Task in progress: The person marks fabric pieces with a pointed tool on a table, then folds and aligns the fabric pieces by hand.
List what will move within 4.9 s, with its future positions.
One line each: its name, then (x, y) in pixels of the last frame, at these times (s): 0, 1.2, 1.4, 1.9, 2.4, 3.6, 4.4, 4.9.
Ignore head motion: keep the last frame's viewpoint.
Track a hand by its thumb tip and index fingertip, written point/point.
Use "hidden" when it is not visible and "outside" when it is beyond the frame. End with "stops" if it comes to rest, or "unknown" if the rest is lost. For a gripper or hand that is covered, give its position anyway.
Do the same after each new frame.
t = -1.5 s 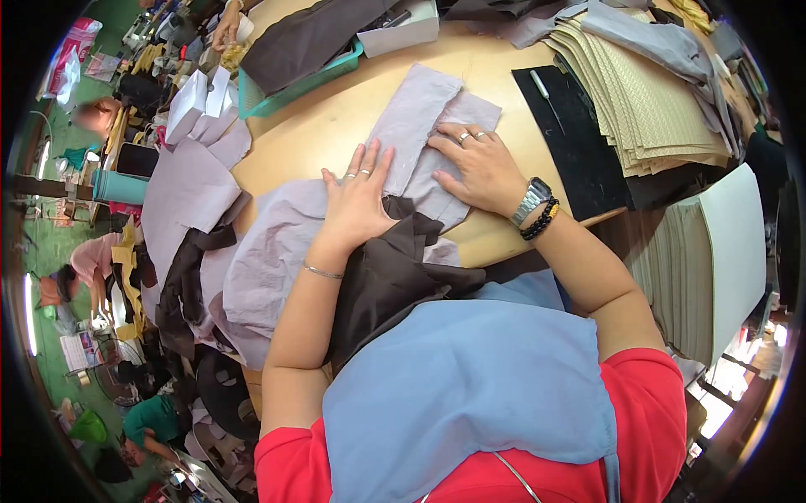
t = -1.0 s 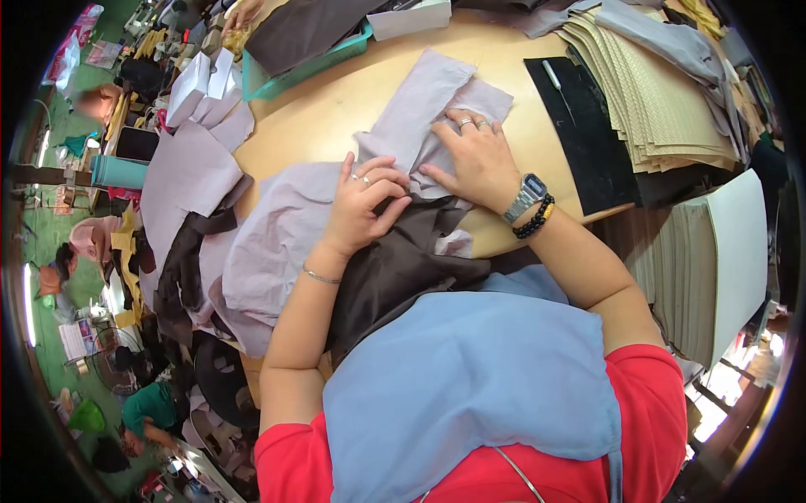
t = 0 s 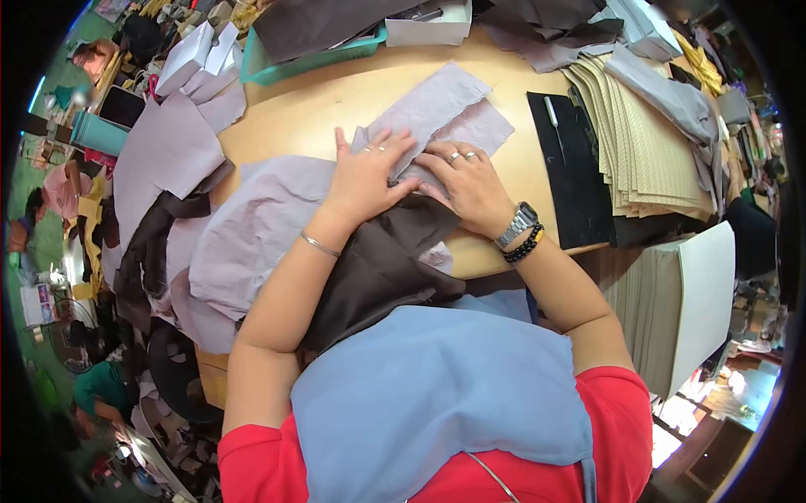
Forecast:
grey-handled pointed awl: (553, 118) (558, 87) (496, 94) (484, 101) (481, 107) (502, 93) (490, 97) (495, 88)
left hand: (417, 185)/(407, 139) (448, 161)/(439, 107) (448, 163)/(440, 106) unknown
right hand: (428, 185)/(421, 157) (545, 90)/(545, 77) (494, 94)/(492, 87) (479, 104)/(478, 98) (473, 114)/(476, 101) (492, 96)/(498, 87) (479, 101)/(485, 94) (494, 88)/(502, 82)

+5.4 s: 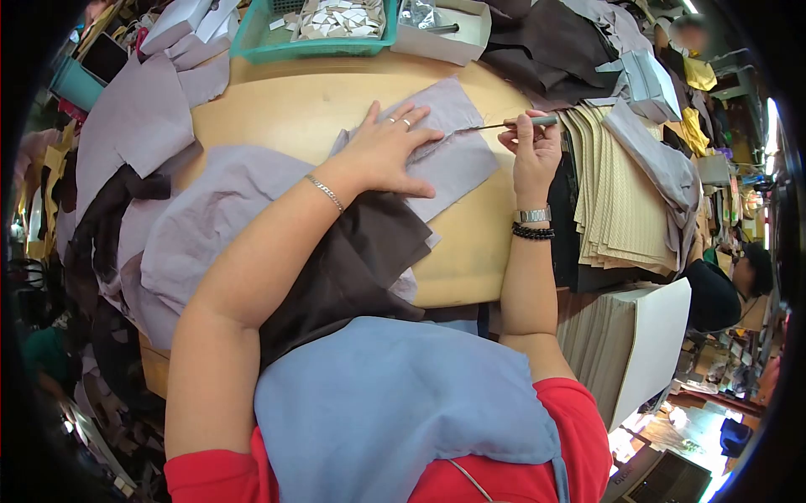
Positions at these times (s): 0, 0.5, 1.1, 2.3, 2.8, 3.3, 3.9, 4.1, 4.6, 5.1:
grey-handled pointed awl: (523, 122) (508, 127) (504, 126) (488, 152) (495, 142) (490, 144) (492, 141) (486, 141) (482, 153) (502, 161)
left hand: (429, 187)/(437, 133) (445, 169)/(448, 118) stops
right hand: (522, 117)/(525, 112) (498, 126)/(504, 118) (494, 125)/(501, 118) (487, 157)/(487, 152) (493, 145)/(499, 145) (490, 145)/(495, 146) (494, 142)/(498, 140) (487, 142)/(491, 141) (477, 154)/(482, 154) (499, 162)/(505, 166)

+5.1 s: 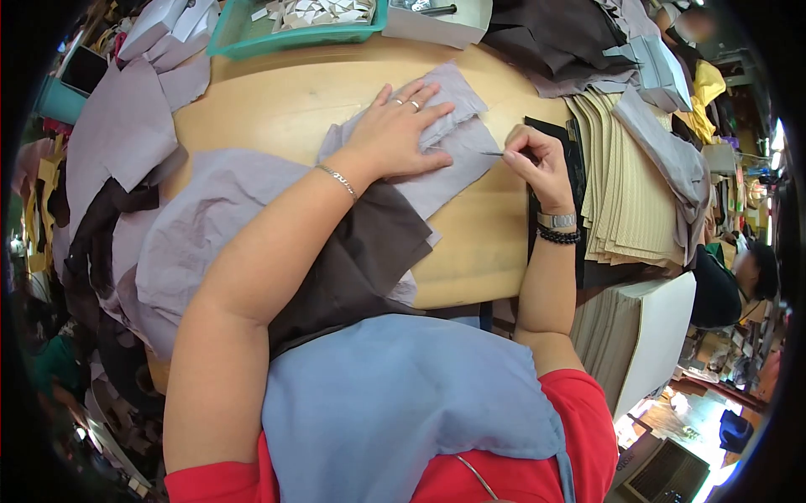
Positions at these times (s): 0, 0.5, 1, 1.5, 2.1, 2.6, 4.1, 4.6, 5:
grey-handled pointed awl: (506, 155) (523, 137) (486, 132) (493, 127) (525, 120) (500, 125) (503, 135) (491, 150) (487, 143)
lavender and dark brown fabric piece: (370, 196) (371, 197) (373, 197) (374, 198) hidden hidden (356, 228) stops
right hand: (504, 155)/(510, 159) (528, 142)/(530, 139) (493, 136)/(497, 136) (499, 129)/(503, 131) (531, 122)/(533, 124) (506, 127)/(510, 129) (514, 162)/(496, 127) (497, 152)/(494, 126) (486, 143)/(475, 132)

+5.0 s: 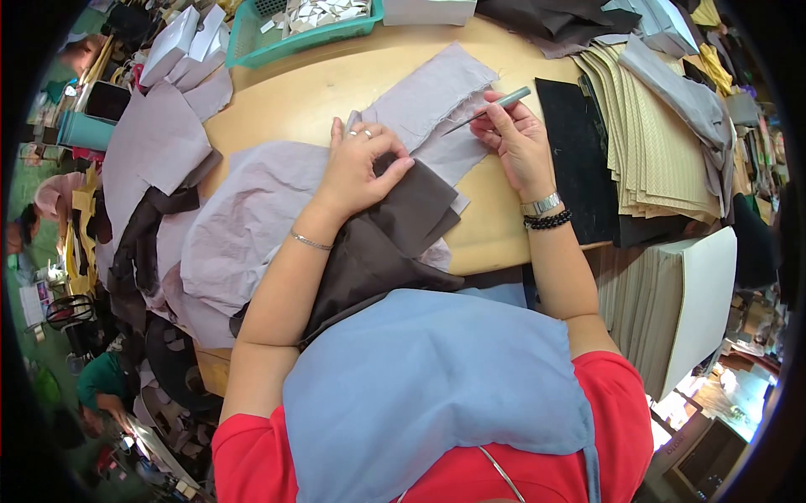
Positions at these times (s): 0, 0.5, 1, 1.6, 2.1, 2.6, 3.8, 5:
grey-handled pointed awl: (497, 104) (495, 108) (495, 109) (472, 117) (469, 133) (468, 131) (452, 135) (454, 141)
lavender and dark brown fabric piece: (382, 201) (381, 204) (381, 207) (380, 208) (380, 209) hidden (376, 213) (366, 222)
left hand: (406, 165)/(397, 156) (416, 181)/(406, 132) (419, 192)/(410, 125) unknown
right hand: (495, 105)/(485, 97) (484, 107)/(489, 103) (484, 109)/(489, 102) (457, 122)/(461, 113) (459, 134)/(461, 128) (453, 133)/(458, 126) (438, 142)/(441, 133) (438, 147)/(442, 141)

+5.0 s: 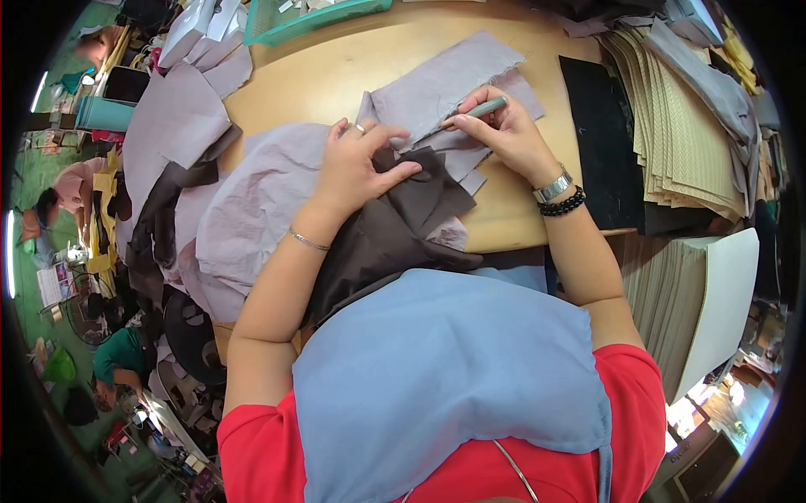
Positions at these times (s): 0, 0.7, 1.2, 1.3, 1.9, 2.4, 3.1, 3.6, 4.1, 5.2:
grey-handled pointed awl: (475, 113) (467, 128) (464, 149) (493, 110) (574, 104) stops
lavender and dark brown fabric piece: (384, 195) (384, 199) (383, 199) (383, 198) (369, 186) (359, 166) stops
left hand: (413, 173)/(396, 146) (419, 177)/(410, 124) (421, 179)/(413, 121) (420, 180)/(410, 121) (390, 118)/(393, 95) (385, 92)/(402, 73) (404, 109)/(403, 85) (400, 105)/(392, 94) (401, 104)/(392, 96) (406, 105)/(393, 99)
right hand: (459, 119)/(463, 114) (449, 137)/(454, 128) (464, 145)/(461, 141) (487, 111)/(482, 110) (506, 111)/(513, 97) (434, 104)/(436, 91) (430, 112)/(420, 95) (428, 115)/(420, 98) stops

